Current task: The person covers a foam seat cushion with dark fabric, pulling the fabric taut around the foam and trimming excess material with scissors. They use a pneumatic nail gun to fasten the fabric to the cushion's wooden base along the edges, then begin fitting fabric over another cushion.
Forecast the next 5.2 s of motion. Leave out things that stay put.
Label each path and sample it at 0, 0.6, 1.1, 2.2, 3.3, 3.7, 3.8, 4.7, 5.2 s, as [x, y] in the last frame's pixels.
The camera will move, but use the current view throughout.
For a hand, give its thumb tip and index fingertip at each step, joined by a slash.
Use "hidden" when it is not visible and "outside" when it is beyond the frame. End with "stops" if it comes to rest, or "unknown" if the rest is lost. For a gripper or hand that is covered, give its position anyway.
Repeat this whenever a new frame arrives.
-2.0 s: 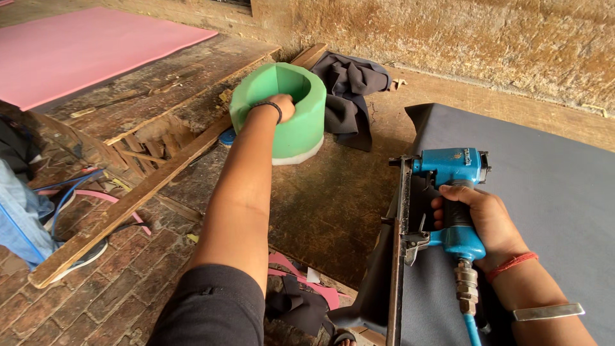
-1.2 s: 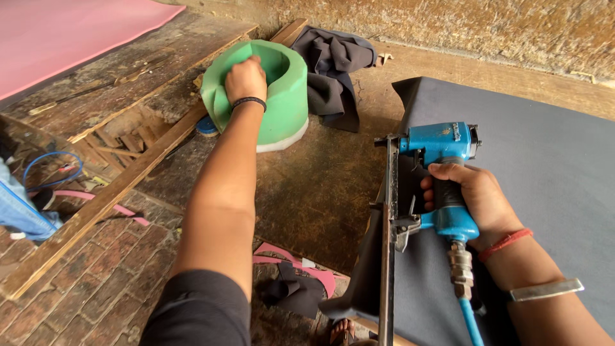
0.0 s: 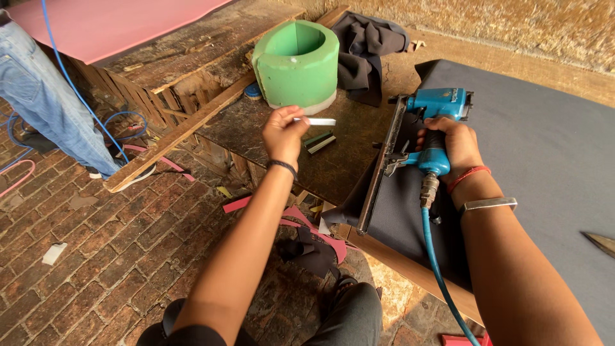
blue pneumatic staple gun: [432, 130] [465, 183] [444, 340] outside outside outside outside outside [447, 316]
single silver staple strip: [316, 121] [343, 193] [403, 300] hidden hidden hidden hidden hidden hidden
left hand: [308, 120]/[299, 110] [335, 170]/[325, 158] [409, 288]/[407, 263] [407, 338]/outside [540, 284]/[580, 273] [540, 320]/outside [537, 319]/outside [474, 273]/[523, 252] [517, 220]/[524, 233]
right hand: [431, 121]/[429, 122] [454, 182]/[456, 183] outside/[436, 309] outside outside outside outside outside [428, 326]/[442, 317]

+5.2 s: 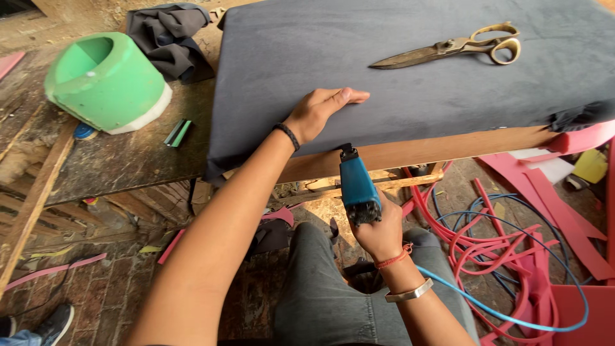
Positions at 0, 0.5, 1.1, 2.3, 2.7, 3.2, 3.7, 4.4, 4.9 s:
blue pneumatic staple gun: [358, 189] [288, 201] [427, 186] [529, 197] [500, 183] [490, 182] [474, 185] [412, 211] [399, 191]
left hand: [347, 89]/[365, 97] [280, 82]/[296, 79] [299, 112]/[289, 91] [371, 129]/[350, 91] [376, 127]/[354, 91] [375, 126]/[354, 91] [379, 126]/[358, 90] [315, 109]/[308, 89] [293, 109]/[276, 85]
right hand: [352, 206]/[357, 192] [299, 219]/[302, 189] [402, 205]/[405, 201] [493, 206]/[492, 203] [464, 196]/[466, 174] [456, 197]/[460, 175] [437, 203]/[442, 183] [395, 229]/[399, 223] [386, 202]/[397, 198]

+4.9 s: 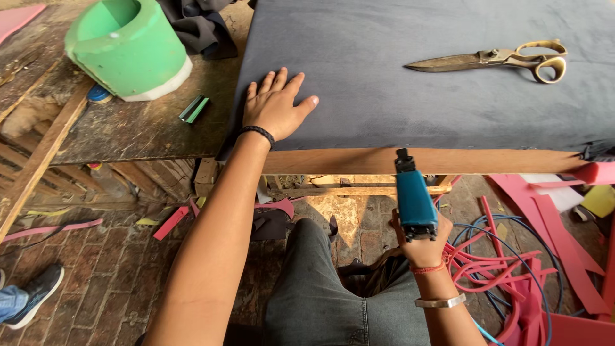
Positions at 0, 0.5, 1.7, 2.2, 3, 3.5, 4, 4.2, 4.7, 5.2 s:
blue pneumatic staple gun: [414, 200] [364, 211] [352, 209] [533, 189] [557, 19] [586, 13] stops
dark fabric-covered cushion on wooden base: [428, 67] [428, 67] [428, 67] [428, 67] [428, 67] [429, 75] [447, 51] [451, 42] [432, 53] [422, 74]
left hand: [314, 101]/[300, 74] [289, 77]/[292, 63] [291, 80]/[296, 77] [390, 121]/[368, 85] [430, 167]/[421, 115] [431, 158]/[427, 129] [369, 130]/[374, 117] [333, 80]/[345, 72] [432, 144]/[434, 112] [365, 137]/[372, 139]
right hand: [394, 209]/[407, 206] [367, 226]/[374, 197] [359, 221]/[367, 194] [452, 202]/[458, 198] [508, 52]/[499, 26] [601, 84]/outside [614, 150]/outside [571, 187]/[595, 172] [592, 77]/[583, 104] [570, 156]/[563, 182]

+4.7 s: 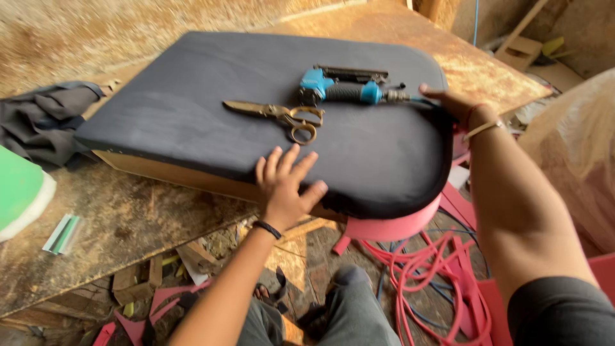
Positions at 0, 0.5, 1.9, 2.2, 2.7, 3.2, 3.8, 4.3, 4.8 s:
blue pneumatic staple gun: [341, 87] [341, 87] [341, 87] [341, 87] [341, 87] [341, 87] [341, 87] [260, 104] [288, 103]
dark fabric-covered cushion on wooden base: [274, 120] [267, 143] [337, 154] [342, 154] [264, 112] [252, 115] [300, 131] [295, 140] [291, 132]
left hand: [318, 182]/[311, 155] [254, 199]/[264, 196] [172, 219]/[172, 205] [237, 261]/[259, 241] [111, 181]/[136, 167] [246, 230]/[199, 206] [180, 244]/[162, 219] [322, 201]/[321, 172] [302, 183]/[304, 177]
right hand: [416, 91]/[422, 109] [425, 154]/[433, 174] [467, 178]/[468, 187] [484, 181]/[475, 187] [287, 174]/[311, 162] [352, 96]/[354, 100] [338, 175]/[346, 185] [412, 152]/[407, 149] [353, 182]/[338, 164]

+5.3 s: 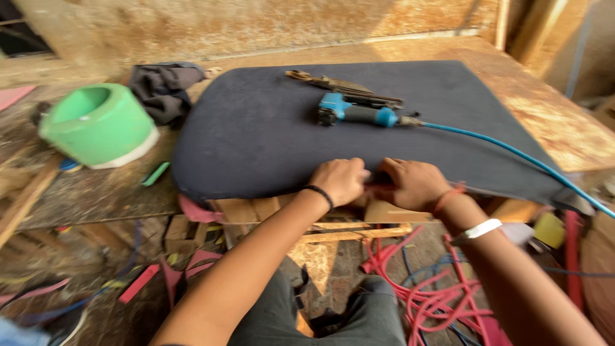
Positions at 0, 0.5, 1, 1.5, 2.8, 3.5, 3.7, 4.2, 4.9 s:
blue pneumatic staple gun: [356, 110] [356, 110] [356, 110] [359, 114] [421, 239] [482, 239] [470, 234] [428, 238] [411, 243]
left hand: [362, 178]/[356, 175] [374, 197]/[368, 191] [379, 204]/[403, 180] [381, 207]/[404, 181] [372, 198]/[387, 161] [434, 183]/[481, 173] [433, 188]/[479, 173] [384, 194]/[409, 163] [372, 176]/[398, 160]
right hand: [384, 190]/[387, 175] [398, 192]/[397, 193] [386, 210]/[392, 211] [346, 132]/[364, 103] [403, 264]/[418, 241] [487, 244]/[467, 222] [473, 238]/[462, 221] [434, 238]/[424, 229] [407, 233]/[389, 226]

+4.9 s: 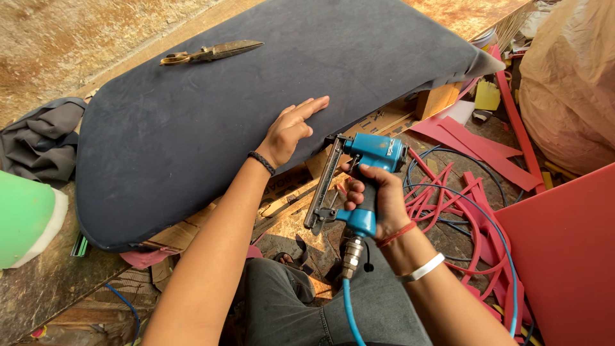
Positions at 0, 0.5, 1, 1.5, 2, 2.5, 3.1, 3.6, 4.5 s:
blue pneumatic staple gun: [363, 180] [368, 182] [435, 133] [434, 125] [325, 210] [304, 206] [252, 237] [267, 233] [259, 232]
left hand: [307, 129]/[324, 100] [300, 120]/[319, 91] [341, 133]/[335, 98] [334, 133]/[329, 101] [274, 166]/[279, 131] [255, 170]/[280, 132] [234, 142]/[261, 112] [234, 141]/[260, 110] [229, 133]/[256, 107]
right hand: [363, 168]/[345, 169] [368, 166]/[359, 171] [442, 158]/[437, 118] [444, 151]/[440, 120] [341, 200]/[317, 190] [318, 194]/[309, 194] [266, 219]/[243, 217] [270, 222]/[254, 220] [265, 226]/[256, 227]

